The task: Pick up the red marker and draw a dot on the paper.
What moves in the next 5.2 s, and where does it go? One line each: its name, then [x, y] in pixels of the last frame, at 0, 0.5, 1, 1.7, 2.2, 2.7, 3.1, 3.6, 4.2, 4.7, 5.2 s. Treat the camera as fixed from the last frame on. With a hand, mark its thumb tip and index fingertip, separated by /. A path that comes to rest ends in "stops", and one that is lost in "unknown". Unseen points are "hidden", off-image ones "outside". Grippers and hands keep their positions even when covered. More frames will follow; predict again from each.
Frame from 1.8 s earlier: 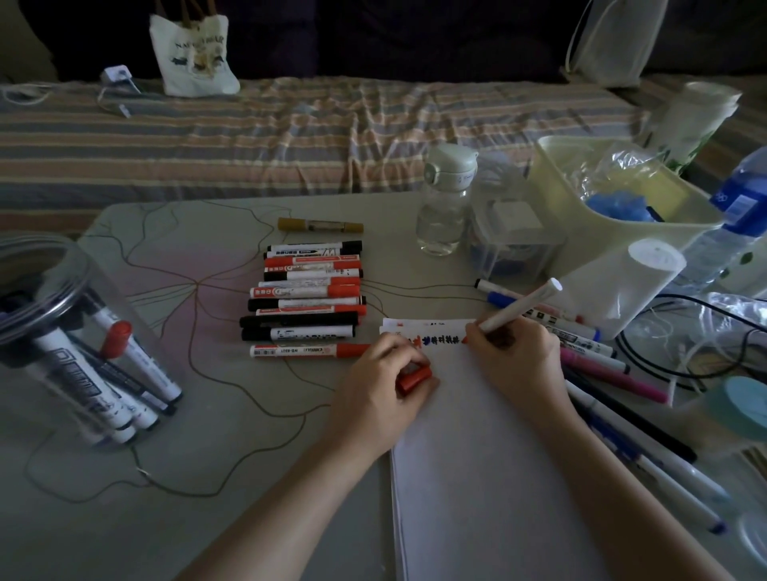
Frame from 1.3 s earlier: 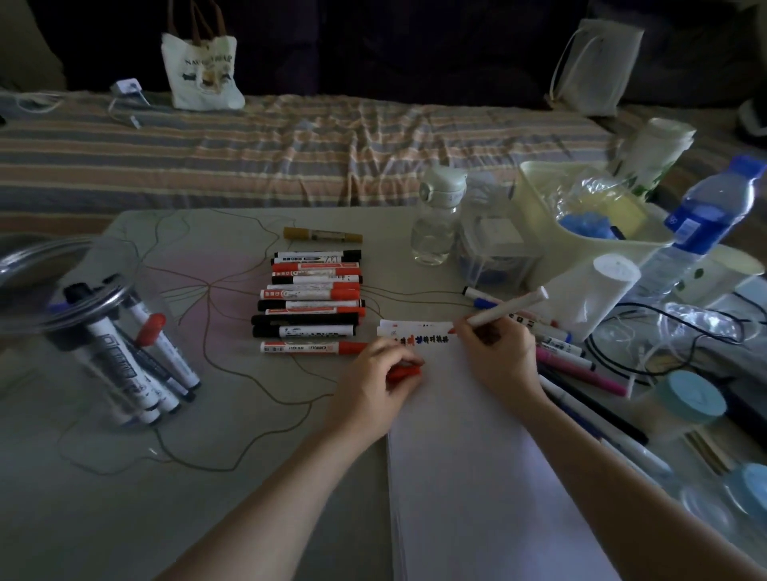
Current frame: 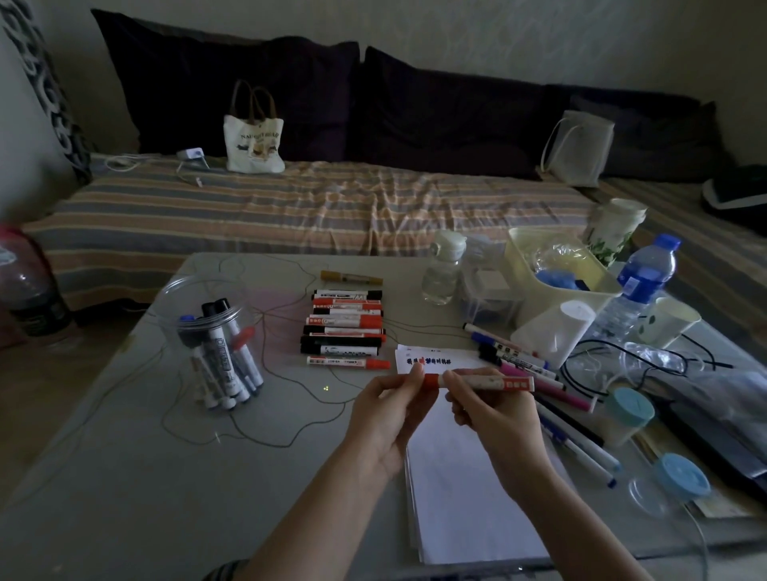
white marker with red tip: [482, 382] [438, 369] [517, 398] [540, 397] [540, 411] stops
red marker cap: [428, 381] [402, 365] [486, 386] [517, 381] [512, 394] stops
stack of white paper: [459, 455] [459, 455] [459, 455] [459, 455] [483, 450] [476, 442] [471, 441] [448, 432] [449, 459] [461, 474] [433, 491]
white marker with red label: [346, 362] [346, 362] [346, 362] [346, 362] [346, 362] [346, 362] [346, 362] [346, 362] [346, 362] [322, 363] [324, 366]
red marker cap: [378, 363] [378, 363] [378, 363] [378, 363] [378, 363] [378, 363] [378, 363] [378, 363] [378, 363] [359, 366] [360, 367]
left hand: [420, 366]/[420, 372] [400, 359]/[393, 358] [444, 402]/[440, 380] [431, 407]/[438, 390] [431, 464]/[419, 421] [412, 450]/[403, 414] [414, 452]/[404, 412] [385, 449]/[383, 416] [355, 400]/[344, 381] [357, 378]/[348, 360] [357, 391]/[351, 368]
right hand: [447, 376]/[448, 378] [473, 349]/[450, 368] [522, 405]/[517, 392] [540, 422]/[537, 397] [552, 463]/[561, 455] [542, 447]/[557, 444] [535, 436]/[536, 426] [509, 445]/[511, 429] [500, 449]/[512, 442] [512, 452]/[517, 440] [488, 462]/[483, 434]

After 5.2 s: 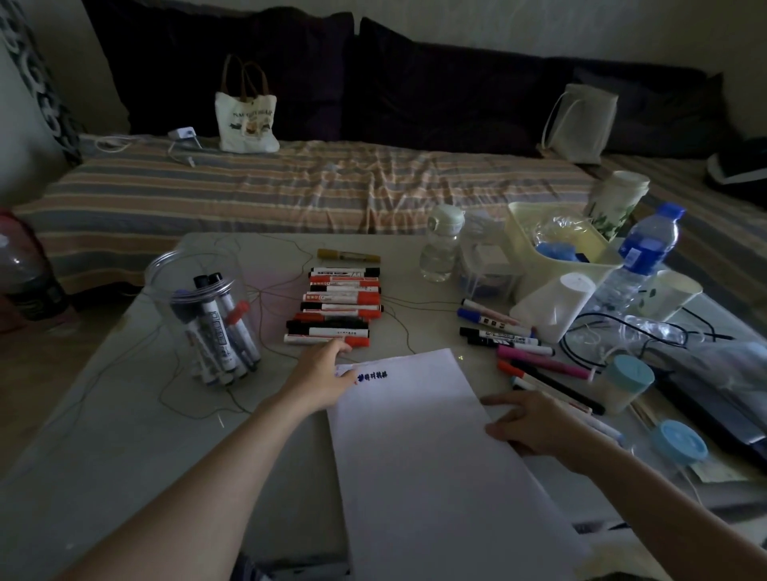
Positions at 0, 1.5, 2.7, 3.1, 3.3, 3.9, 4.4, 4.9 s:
stack of white paper: [431, 461] [397, 466] stops
white marker with red label: [321, 340] [318, 347] [385, 394] [407, 393] [411, 389] [421, 330] [419, 348] [416, 344]
red marker cap: [357, 341] hidden [367, 379] [299, 351] [319, 355] [356, 409] [357, 404] [357, 398]
left hand: [355, 365]/[349, 343] [353, 442]/[346, 393] [356, 362]/[367, 361] [290, 336]/[297, 347] [327, 357]/[329, 363] [373, 412]/[376, 383] [377, 411]/[381, 374] [378, 411]/[382, 373]
right hand: [486, 432]/[481, 405] [340, 347]/[340, 339] [373, 387]/[376, 411] [406, 390]/[412, 410] [412, 394]/[395, 373] [394, 337]/[385, 354] [386, 354]/[386, 355] [386, 356]/[389, 363]

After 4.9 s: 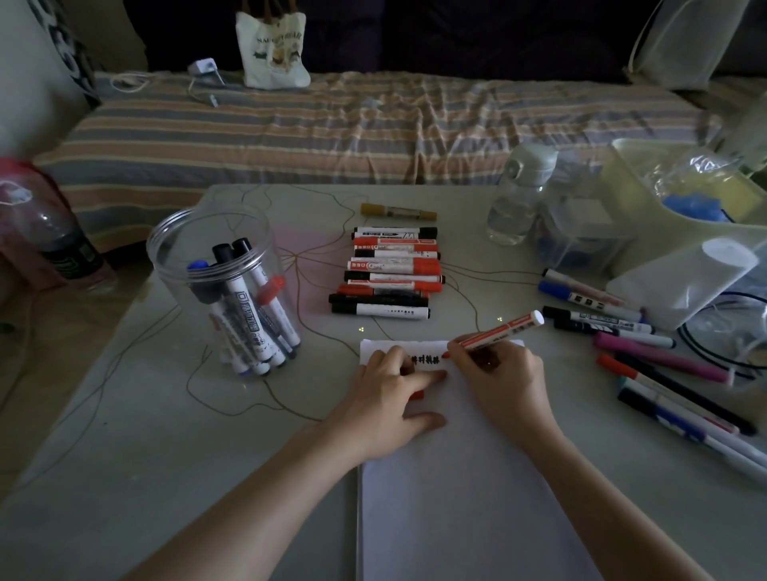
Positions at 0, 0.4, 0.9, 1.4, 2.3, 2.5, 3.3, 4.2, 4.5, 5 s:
white marker with red label: [496, 333] [500, 333] [499, 335] [499, 332] [555, 359] [546, 356] [528, 374] [178, 199] [229, 226] [279, 314]
red marker cap: [417, 394] [417, 395] [416, 394] [417, 395] [420, 359] [428, 361] [453, 364] [60, 142] [195, 178] [273, 281]
left hand: [446, 415]/[449, 365] [445, 415]/[447, 365] [446, 415]/[448, 365] [446, 415]/[448, 365] [414, 371]/[413, 363] [421, 376]/[419, 369] [452, 369]/[444, 366] [21, 133]/outside [174, 181]/[138, 167] [390, 348]/[393, 329]
right hand: [455, 345]/[457, 353] [457, 346]/[460, 351] [457, 345]/[457, 350] [457, 345]/[460, 356] [512, 363]/[497, 371] [502, 358]/[494, 371] [482, 370]/[474, 375] [329, 317]/[317, 323] [404, 358]/[397, 365] [441, 347]/[426, 339]

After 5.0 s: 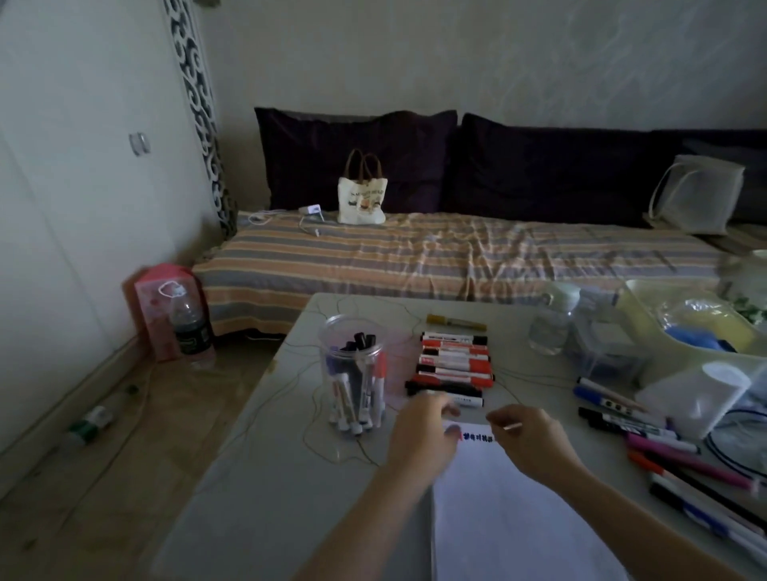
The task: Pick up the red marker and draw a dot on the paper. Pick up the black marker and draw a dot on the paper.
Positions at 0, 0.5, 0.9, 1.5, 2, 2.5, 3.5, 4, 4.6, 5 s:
white marker with black tip: [453, 398] [445, 400] [487, 377] [537, 471] [554, 445] [584, 438] [544, 420] [545, 421] [544, 422] [559, 406]
short black marker cap: [416, 392] [416, 394] [466, 359] [507, 417] [449, 424] [480, 464] [481, 468] [480, 469] [479, 469] [477, 446]
left hand: [460, 417]/[462, 404] [457, 447]/[449, 430] [458, 432]/[452, 418] [506, 417]/[520, 416] [461, 430]/[459, 427] [487, 462]/[489, 442] [492, 468]/[503, 450] [493, 470]/[505, 450] [493, 469]/[501, 449] [493, 451]/[491, 438]
right hand: [495, 424]/[483, 417] [462, 404]/[464, 395] [506, 405]/[501, 398] [524, 438]/[501, 463] [546, 446]/[536, 424] [537, 420]/[530, 428] [511, 426]/[515, 429] [514, 429]/[520, 437] [513, 429]/[519, 439] [523, 418]/[527, 412]

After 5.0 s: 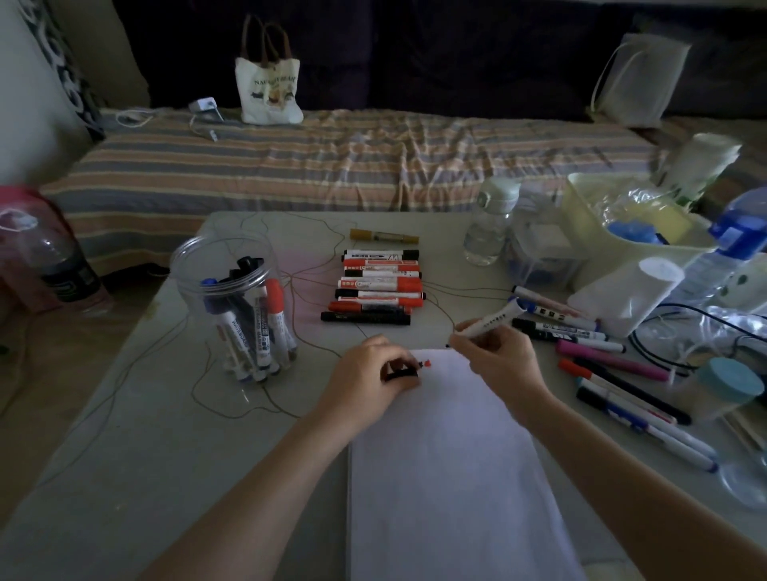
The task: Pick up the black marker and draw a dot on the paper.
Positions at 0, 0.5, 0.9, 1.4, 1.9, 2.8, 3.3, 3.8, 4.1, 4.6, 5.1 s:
white marker with black tip: [491, 321] [496, 351] [486, 352] [483, 358] [450, 377] [613, 421] stops
short black marker cap: [404, 374] [402, 363] [419, 361] [429, 361] [420, 362] [559, 389] stops
all-black marker: [366, 317] [366, 317] [366, 317] [366, 317] [366, 317] [366, 317] [361, 327] [453, 335] [453, 347] [461, 367] [489, 364]
slim black marker cap: hidden hidden hidden hidden hidden hidden hidden hidden hidden [443, 342] [403, 341]
left hand: [419, 380]/[416, 366] [394, 369]/[393, 357] [412, 367]/[416, 356] [423, 365]/[424, 355] [423, 370]/[431, 352] [391, 369]/[399, 361] [351, 379]/[369, 374] [406, 338]/[414, 338] [406, 331]/[413, 340] [433, 329]/[446, 326] [421, 340]/[419, 340]
right hand: [452, 340]/[456, 332] [486, 351]/[479, 365] [477, 351]/[468, 359] [472, 358]/[460, 370] [475, 390]/[468, 386] [468, 354]/[459, 335] [373, 330]/[377, 323] [447, 337]/[443, 342] [478, 342]/[468, 354] [463, 359]/[443, 375] [483, 366]/[464, 348]

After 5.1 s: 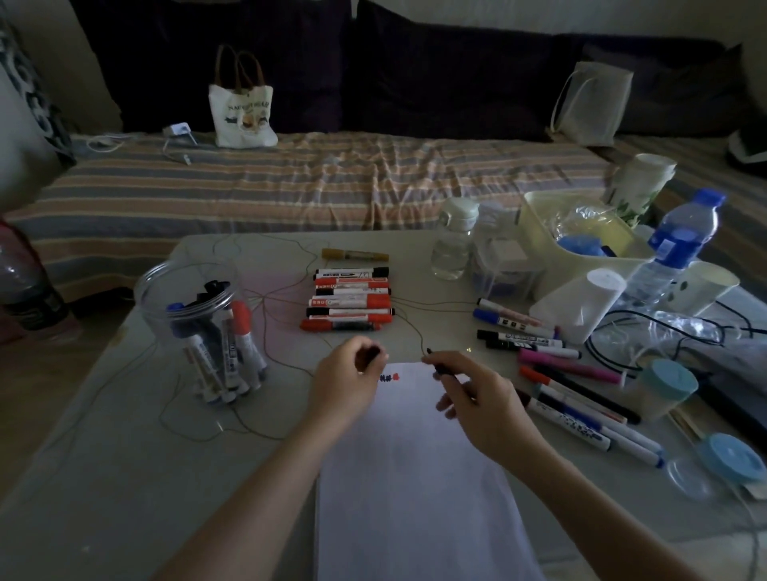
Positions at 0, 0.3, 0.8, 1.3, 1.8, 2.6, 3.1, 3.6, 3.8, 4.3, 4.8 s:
all-black marker: [448, 375] [480, 319] [431, 342] [430, 348] [430, 350] [435, 347] [459, 328] [458, 365] [449, 365] [446, 372] [440, 386]
slim black marker cap: [369, 356] [381, 378] [381, 406] [382, 406] [383, 406] [382, 406] [370, 368] [390, 373] [395, 370] [401, 375] [391, 379]
left hand: [386, 354]/[385, 354] [380, 376]/[390, 368] [393, 410]/[405, 386] [394, 406]/[410, 384] [393, 406]/[410, 382] [394, 408]/[405, 379] [372, 366]/[366, 362] [379, 374]/[387, 371] [384, 370]/[390, 368] [399, 376]/[395, 376] [392, 379]/[389, 375]
right hand: [443, 377]/[425, 361] [451, 351]/[447, 337] [413, 357]/[415, 361] [410, 364]/[410, 362] [409, 367]/[409, 365] [415, 362]/[415, 366] [448, 311]/[428, 328] [446, 352]/[442, 360] [439, 355]/[436, 362] [443, 357]/[438, 369] [437, 367]/[433, 378]

